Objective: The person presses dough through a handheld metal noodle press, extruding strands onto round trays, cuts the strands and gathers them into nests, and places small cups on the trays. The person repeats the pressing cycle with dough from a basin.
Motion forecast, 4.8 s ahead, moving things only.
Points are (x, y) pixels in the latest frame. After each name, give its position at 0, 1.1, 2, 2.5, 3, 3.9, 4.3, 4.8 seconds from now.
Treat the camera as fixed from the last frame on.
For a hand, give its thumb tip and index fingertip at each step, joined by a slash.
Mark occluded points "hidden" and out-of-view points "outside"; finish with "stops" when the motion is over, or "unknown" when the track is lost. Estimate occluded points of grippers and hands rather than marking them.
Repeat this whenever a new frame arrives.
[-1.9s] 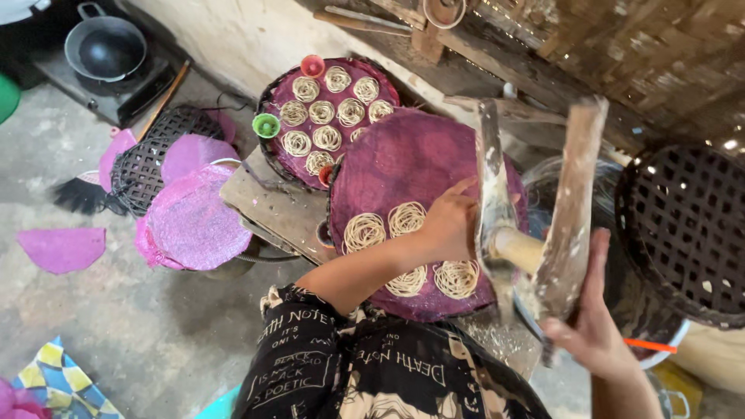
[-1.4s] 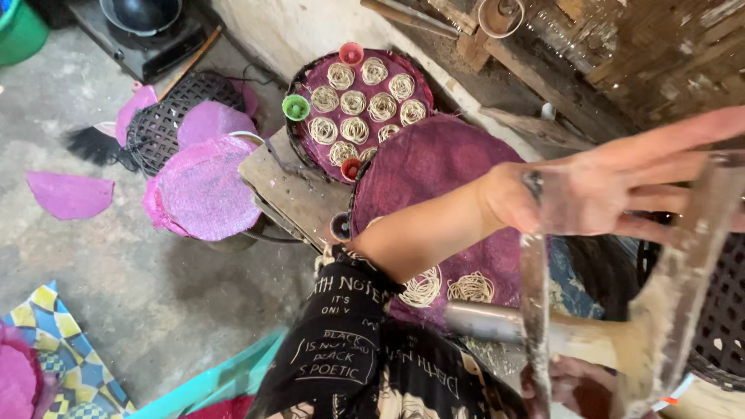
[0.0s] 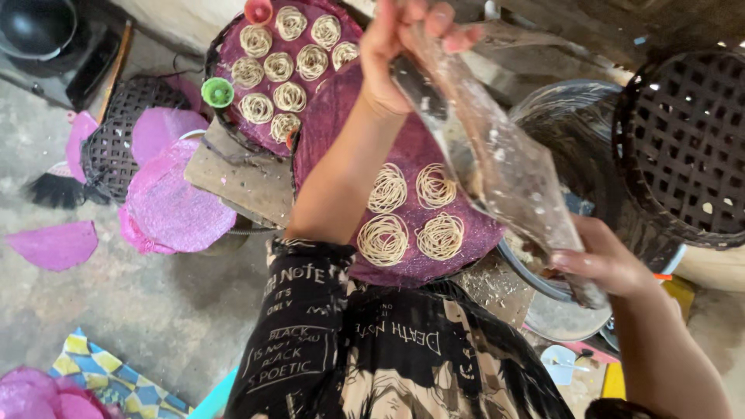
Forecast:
noodle press barrel with crossbar handles: (460, 163) (494, 195) (478, 188) (514, 167) (479, 140) (458, 145) (493, 126) (420, 118)
wooden press plunger with handles: (506, 169) (535, 191) (507, 201) (553, 166) (510, 136) (485, 148) (526, 121) (439, 103)
left hand: (381, 2)/(416, 21) (448, 20)/(498, 12) (409, 13)/outside outside outside outside outside outside
right hand: (561, 261)/(536, 238) (579, 265)/(539, 255) (542, 282)/(521, 266) (582, 248)/(550, 236) (547, 188)/(521, 199) (517, 209)/(507, 209) (573, 188)/(541, 185) (489, 142)/(471, 170)

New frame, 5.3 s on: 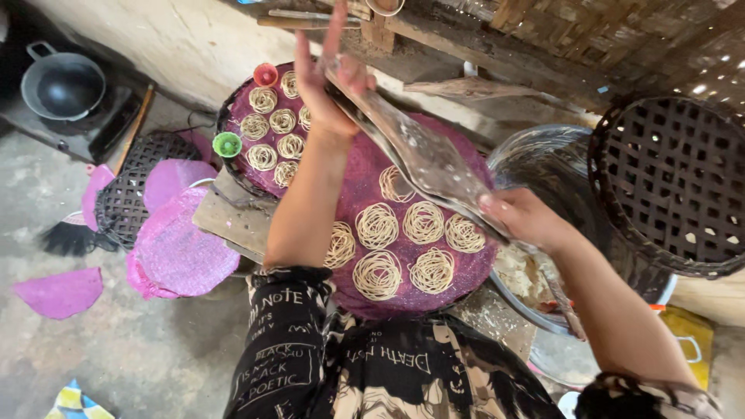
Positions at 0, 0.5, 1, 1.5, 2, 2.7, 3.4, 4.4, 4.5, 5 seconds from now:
noodle press barrel with crossbar handles: (413, 169) (396, 173) (440, 162) (371, 165) (369, 161) (365, 166) (356, 169) (383, 182) (394, 167) (249, 235)
wooden press plunger with handles: (436, 163) (417, 168) (461, 146) (388, 153) (387, 146) (382, 153) (370, 163) (398, 170) (408, 154) (253, 222)
left hand: (296, 40)/(341, 8) (279, 54)/(325, 24) (323, 12)/(361, 16) (236, 41)/(279, 17) (227, 38)/(269, 15) (230, 54)/(272, 25) (200, 47)/(243, 19) (245, 59)/(292, 32) (245, 59)/(306, 31) (284, 200)/(263, 186)
right hand: (482, 198)/(480, 220) (464, 205)/(466, 224) (524, 198)/(497, 209) (448, 180)/(440, 203) (447, 175)/(441, 198) (440, 177)/(437, 200) (433, 192)/(438, 211) (459, 205)/(449, 204) (467, 199)/(456, 197) (393, 191)/(385, 185)

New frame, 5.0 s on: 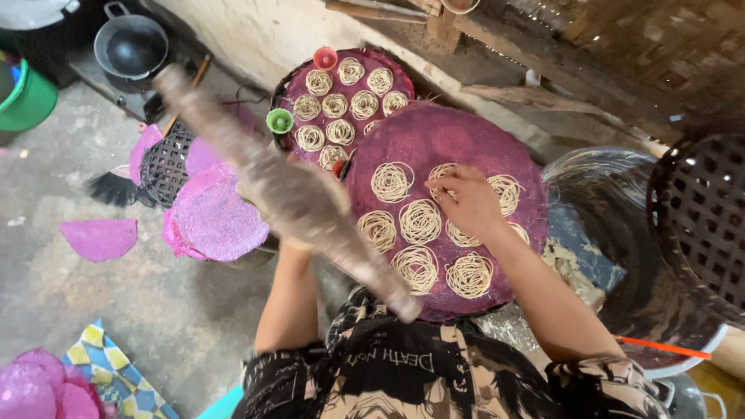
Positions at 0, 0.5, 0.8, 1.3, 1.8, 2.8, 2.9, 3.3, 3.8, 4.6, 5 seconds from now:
noodle press barrel with crossbar handles: (291, 212) (229, 268) (234, 265) (243, 259) (242, 260) (249, 261) (247, 261) (250, 261) (236, 268) (586, 317) (596, 363)
wooden press plunger with handles: (297, 200) (201, 284) (207, 282) (216, 276) (216, 277) (223, 278) (222, 280) (225, 280) (212, 288) (666, 302) (675, 353)
left hand: (330, 183)/(311, 167) (251, 246)/(239, 250) (255, 244)/(244, 248) (265, 241)/(255, 247) (268, 247)/(253, 248) (274, 243)/(260, 248) (275, 248)/(258, 249) (273, 245)/(258, 245) (263, 258)/(250, 258) (572, 297)/(575, 289) (572, 336)/(585, 328)
right hand: (437, 192)/(430, 184) (431, 192)/(421, 186) (434, 193)/(421, 183) (434, 189)/(425, 178) (437, 184)/(425, 172) (435, 183)/(424, 175) (434, 182)/(422, 174) (441, 191)/(426, 184) (566, 232)/(570, 222) (633, 281)/(739, 262) outside/(685, 417)

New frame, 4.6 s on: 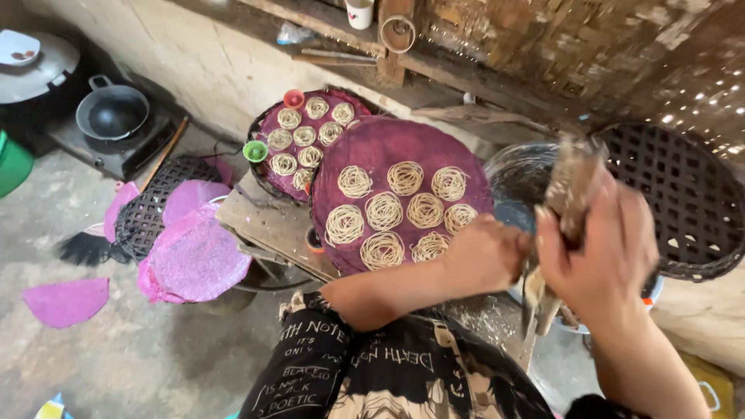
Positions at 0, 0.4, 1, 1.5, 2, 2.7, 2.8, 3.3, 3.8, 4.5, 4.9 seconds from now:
noodle press barrel with crossbar handles: (536, 274) (554, 317) (437, 225) (398, 226) (388, 256) (392, 258) (390, 259) (397, 253) (537, 250) (524, 220) (560, 246)
wooden press plunger with handles: (568, 215) (613, 291) (610, 279) (481, 266) (461, 285) (467, 284) (463, 286) (464, 278) (511, 287) (499, 262) (514, 273)
long wooden dough spatula: hidden hidden (569, 311) (542, 299) (574, 325) (538, 314) (521, 310) (561, 328) (672, 310) (736, 294) (708, 281)
left hand: (521, 259)/(522, 251) (530, 297)/(539, 287) (478, 214)/(501, 203) (412, 201)/(442, 213) (404, 225)/(434, 242) (431, 239)/(437, 266) (431, 244)/(436, 276) (410, 220)/(433, 243) (541, 252)/(546, 229) (516, 216)/(523, 209) (553, 246)/(557, 231)
right hand: (544, 208)/(602, 168) (620, 367)/(639, 353) (679, 336)/(670, 313) (553, 315)/(554, 299) (598, 336)/(594, 341) (542, 322)/(542, 324) (521, 316)/(524, 319) (585, 343)/(579, 337) (689, 343)/(666, 325) outside (716, 288)/(703, 274)

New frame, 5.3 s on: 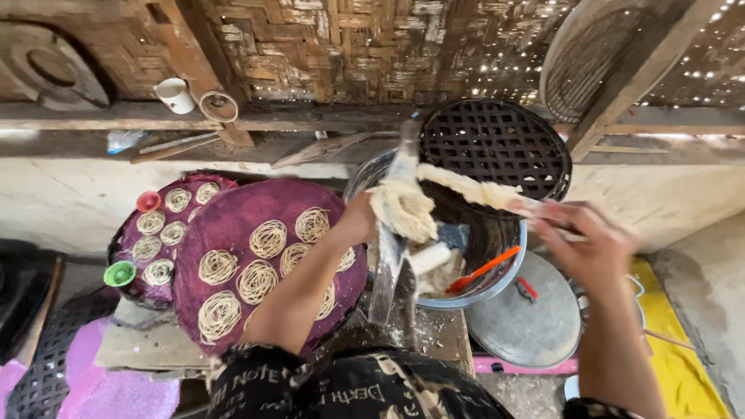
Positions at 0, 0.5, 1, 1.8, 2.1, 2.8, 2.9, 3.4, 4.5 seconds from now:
noodle press barrel with crossbar handles: (396, 215) (396, 202) (428, 229) (425, 224) (406, 211) (405, 193) (431, 197) (432, 199) (396, 188)
wooden press plunger with handles: (410, 270) (418, 264) (405, 273) (401, 272) (394, 265) (427, 241) (428, 254) (444, 261) (408, 255)
long wooden dough spatula: (518, 204) (493, 239) (502, 224) (493, 222) (508, 219) (496, 228) (487, 216) (489, 212) (491, 232)
left hand: (396, 221)/(400, 203) (393, 203)/(389, 188) (425, 232)/(426, 220) (418, 227)/(417, 215) (392, 215)/(393, 204) (407, 196)/(404, 174) (421, 205)/(416, 182) (429, 203)/(422, 188) (403, 186)/(409, 181)
right hand: (538, 219)/(550, 209) (505, 251)/(508, 235) (512, 229)/(525, 225) (508, 224)/(501, 221) (533, 231)/(534, 221) (507, 248)/(514, 236) (494, 238)/(506, 229) (495, 227)/(504, 218) (502, 251)/(501, 240)

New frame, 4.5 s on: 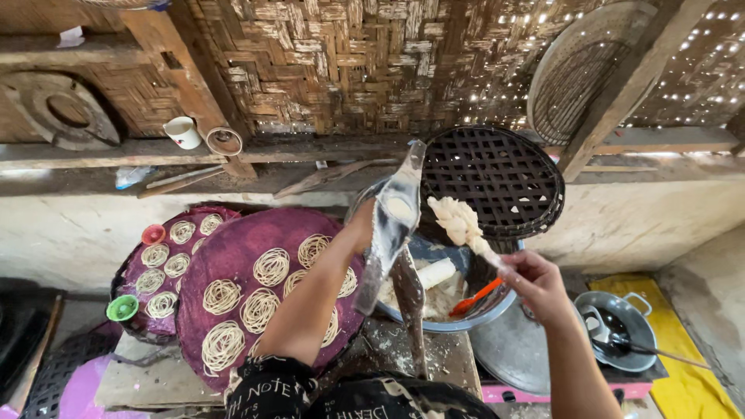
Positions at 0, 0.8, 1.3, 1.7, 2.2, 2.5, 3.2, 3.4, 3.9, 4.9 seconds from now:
noodle press barrel with crossbar handles: (396, 215) (343, 195) (268, 175) (283, 277) (287, 301) (243, 385) outside outside outside outside
wooden press plunger with handles: (410, 282) (394, 273) (367, 266) (425, 289) (326, 264) (247, 358) outside outside outside outside
long wooden dough spatula: (491, 256) (532, 255) hidden hidden hidden (459, 323) stops
large round tray with purple cloth: (271, 297) (271, 297) (271, 297) (271, 297) (271, 297) (271, 297) (271, 297) (277, 299) (305, 299) (291, 305)
left hand: (402, 214)/(407, 208) (356, 218)/(372, 200) (288, 217)/(295, 197) (311, 293)/(327, 253) (307, 325)/(293, 299) (287, 380)/(266, 352) outside outside outside outside
right hand: (503, 275)/(501, 264) (550, 277)/(549, 268) (458, 298)/(420, 265) (467, 286)/(402, 284) (364, 343)/(359, 272) outside/(287, 356) (413, 324)/(386, 317) (409, 315)/(388, 304) (382, 227)/(373, 231) (440, 272)/(430, 271)

